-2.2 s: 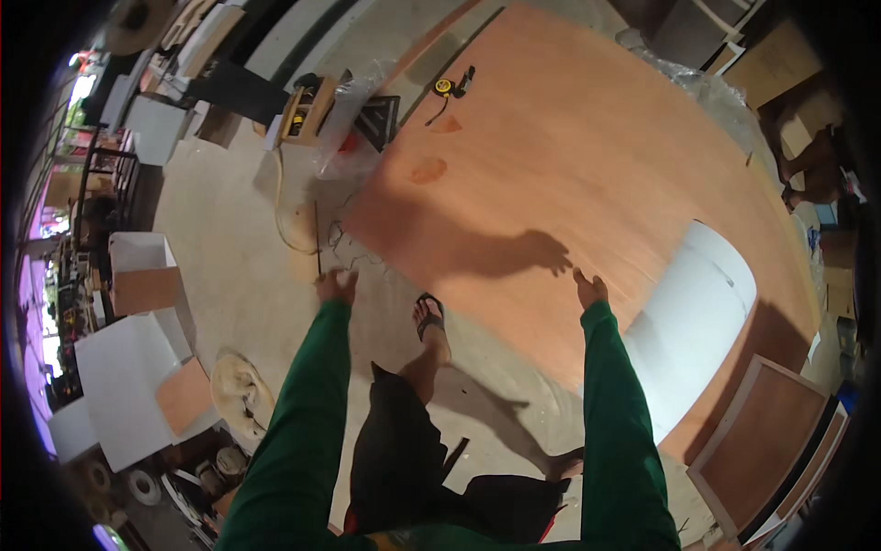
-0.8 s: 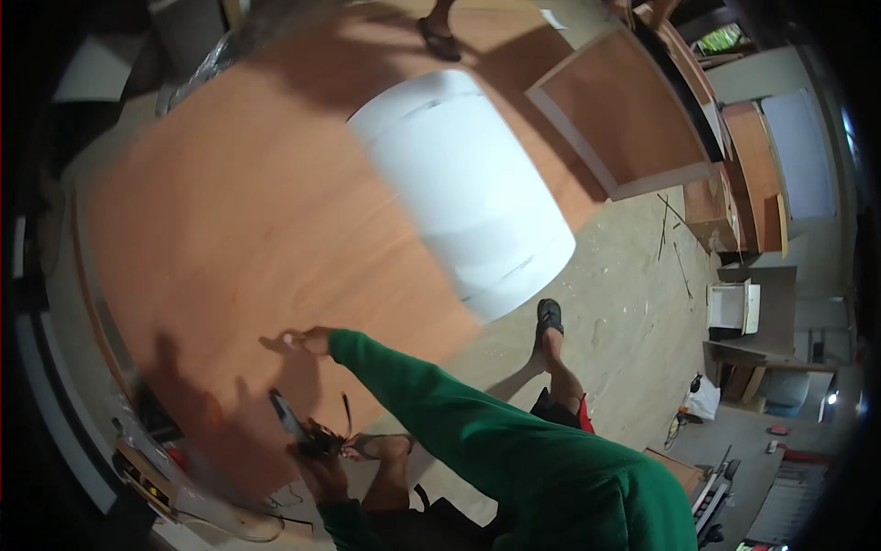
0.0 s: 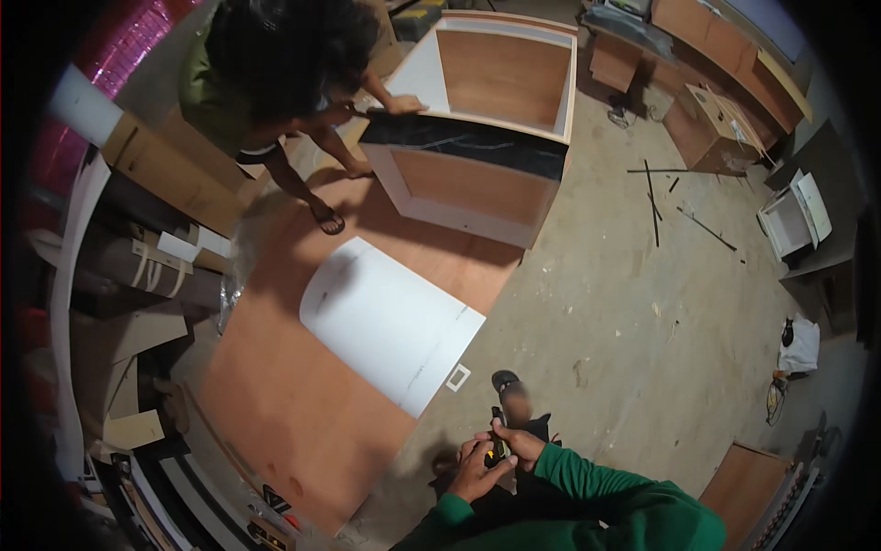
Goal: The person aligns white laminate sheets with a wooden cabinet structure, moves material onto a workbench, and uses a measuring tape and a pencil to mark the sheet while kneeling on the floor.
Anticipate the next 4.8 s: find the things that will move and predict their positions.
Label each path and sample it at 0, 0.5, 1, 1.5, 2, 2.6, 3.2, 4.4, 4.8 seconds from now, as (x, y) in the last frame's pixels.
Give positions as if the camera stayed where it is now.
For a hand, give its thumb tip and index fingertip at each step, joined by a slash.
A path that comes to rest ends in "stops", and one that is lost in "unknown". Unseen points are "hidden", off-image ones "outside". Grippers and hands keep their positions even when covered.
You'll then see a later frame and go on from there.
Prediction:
yellow and black tape measure: (496, 450) (509, 504) (660, 416) (749, 321) (735, 199) (687, 105) (692, 72) (637, 38) (660, 43)
black utility knife: (497, 420) (514, 472) (710, 367) (752, 239) (705, 129) (663, 89) (674, 57) (645, 33) (661, 41)
left hand: (513, 464)/(494, 447) (524, 498)/(512, 471) (687, 390)/(680, 367) (740, 262)/(726, 274) (704, 157)/(696, 146) (698, 140)/(666, 123) (698, 111)/(680, 93) (653, 75)/(627, 67) (665, 72)/(652, 74)
right hand: (494, 420)/(477, 438) (507, 463)/(493, 467) (674, 355)/(644, 365) (742, 301)/(727, 303) (737, 186)/(719, 202) (683, 92)/(668, 121) (667, 72)/(655, 87) (636, 63)/(637, 69) (652, 66)/(656, 72)

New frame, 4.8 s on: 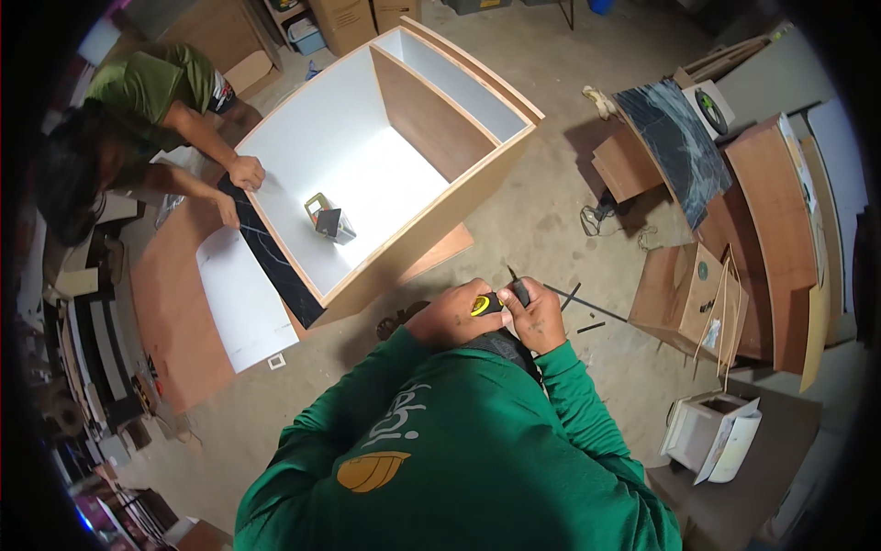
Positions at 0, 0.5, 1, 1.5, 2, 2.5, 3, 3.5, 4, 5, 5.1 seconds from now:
yellow and black tape measure: (485, 304) (503, 281) (514, 235) (501, 226) (523, 243) (529, 238) (569, 216) (598, 113) (584, 75) (557, 67) (554, 65)
black utility knife: (519, 288) (564, 251) (547, 222) (528, 192) (535, 198) (539, 205) (559, 200) hidden hidden hidden hidden
left hand: (502, 321)/(490, 302) (507, 251)/(517, 264) (500, 189)/(506, 178) (488, 197)/(498, 194) (506, 225)/(505, 222) (413, 202)/(410, 196) (443, 211)/(444, 205) (378, 221)/(373, 219) (377, 215)/(367, 215) (368, 211)/(358, 214) (367, 212)/(356, 215)
right hand: (502, 292)/(510, 298) (558, 240)/(545, 246) (540, 186)/(508, 184) (514, 195)/(493, 198) (512, 215)/(515, 217) (520, 230)/(515, 227) (551, 209)/(559, 209) (587, 111)/(591, 104) (569, 73)/(571, 64) (558, 75)/(560, 60) (555, 73)/(556, 59)

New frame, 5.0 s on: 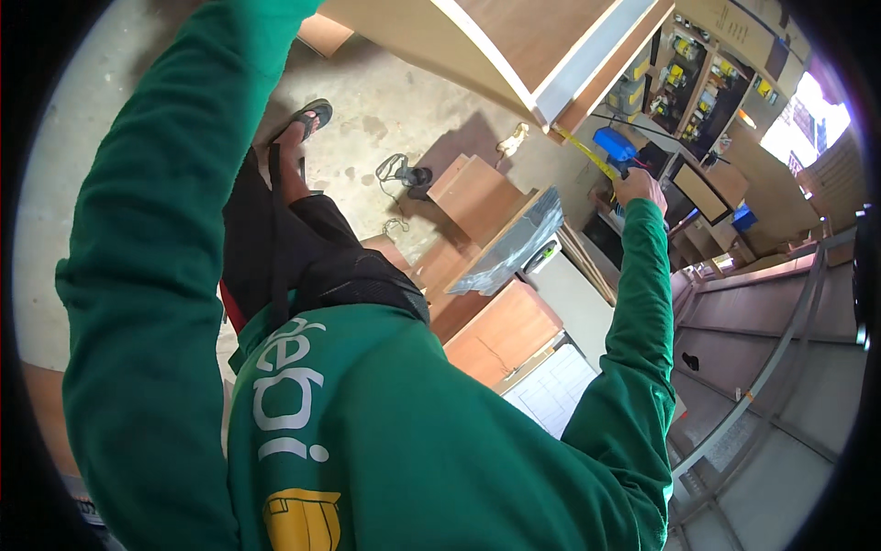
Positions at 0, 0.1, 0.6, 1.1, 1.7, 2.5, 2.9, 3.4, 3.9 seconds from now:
yellow and black tape measure: (624, 176) (626, 174) (621, 179) (617, 184) (614, 192) (413, 316) (363, 274) (258, 337) (60, 373)
black utility knife: hidden hidden hidden hidden hidden hidden (382, 264) (286, 311) hidden
left hand: outside outside outside outside outside outside (103, 285)/(103, 280) (72, 313)/(71, 306) unknown
right hand: (617, 179)/(628, 177) (620, 176)/(631, 176) (616, 182)/(628, 179) (610, 186)/(625, 185) (606, 194)/(621, 192) (414, 298)/(419, 304) (369, 260)/(374, 260) (249, 312)/(258, 311) unknown

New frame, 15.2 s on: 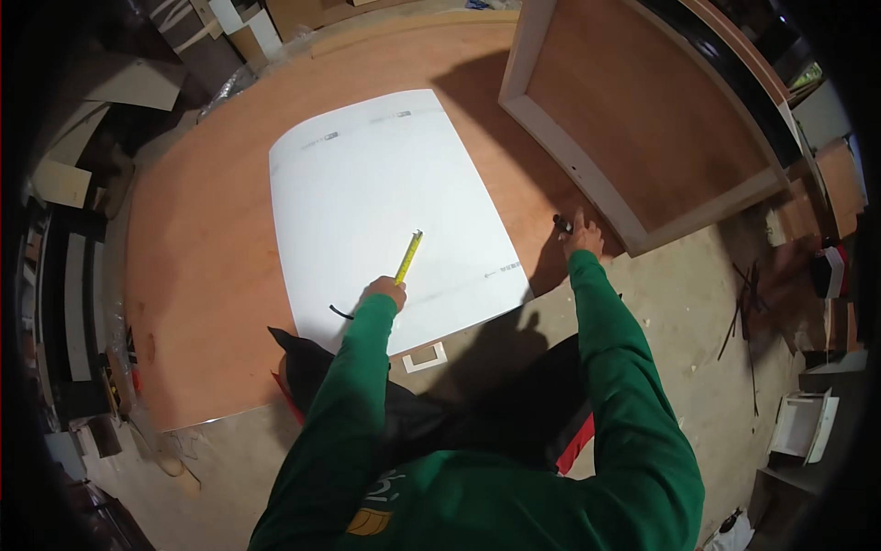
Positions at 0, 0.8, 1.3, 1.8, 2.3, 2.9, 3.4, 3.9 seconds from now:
yellow and black tape measure: (391, 292) (393, 278) (391, 271) (412, 292) (455, 294) (461, 301) (467, 301) (476, 296)
black utility knife: (563, 225) (592, 219) stops
left hand: (402, 282)/(394, 288) (404, 276)/(393, 283) (403, 269)/(391, 272) (434, 275)/(416, 286) (471, 286)/(462, 291) (478, 293)/(473, 292) (486, 292)/(480, 290) (489, 297)/(483, 294)
right hand: (567, 231)/(584, 208) (494, 313)/(487, 280) (486, 332)/(481, 279) (488, 313)/(482, 274) (523, 270)/(520, 263) (523, 295)/(527, 293) (517, 301)/(521, 298) (527, 298)/(528, 290)

